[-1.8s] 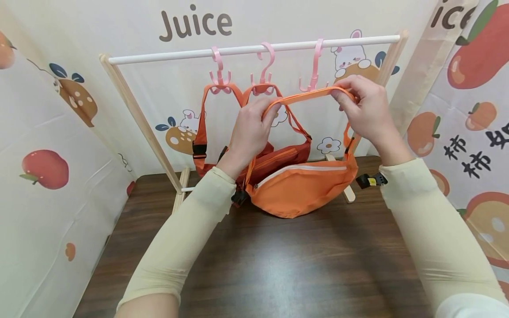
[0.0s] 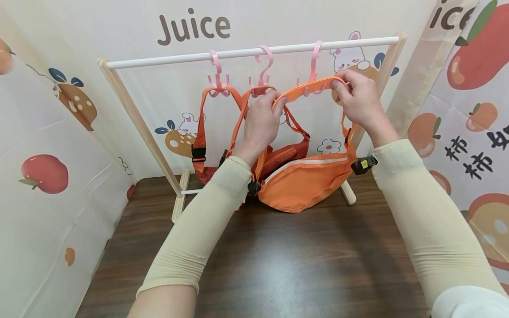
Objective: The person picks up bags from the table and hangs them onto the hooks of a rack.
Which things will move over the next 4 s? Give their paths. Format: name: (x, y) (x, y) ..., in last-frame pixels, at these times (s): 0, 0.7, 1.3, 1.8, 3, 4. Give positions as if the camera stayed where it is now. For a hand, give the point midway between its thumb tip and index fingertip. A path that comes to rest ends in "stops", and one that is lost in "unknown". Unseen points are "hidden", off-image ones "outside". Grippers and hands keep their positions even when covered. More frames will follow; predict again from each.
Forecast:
left hand: (287, 100) (286, 115) (285, 129) (284, 136) (280, 142) (270, 156)
right hand: (332, 80) (331, 84) (329, 92) (329, 94) (335, 106) (322, 142)

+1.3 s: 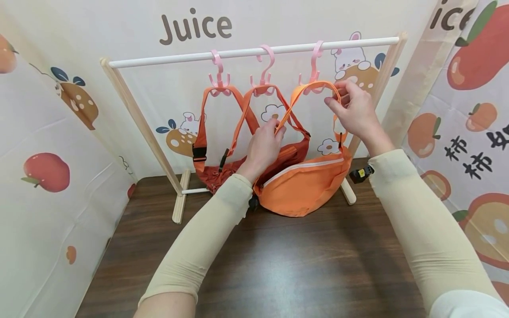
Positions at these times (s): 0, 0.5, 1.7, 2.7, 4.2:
left hand: (285, 128) (285, 136) (280, 142) (270, 155) (235, 203)
right hand: (330, 92) (330, 94) (335, 106) (322, 141) (303, 191)

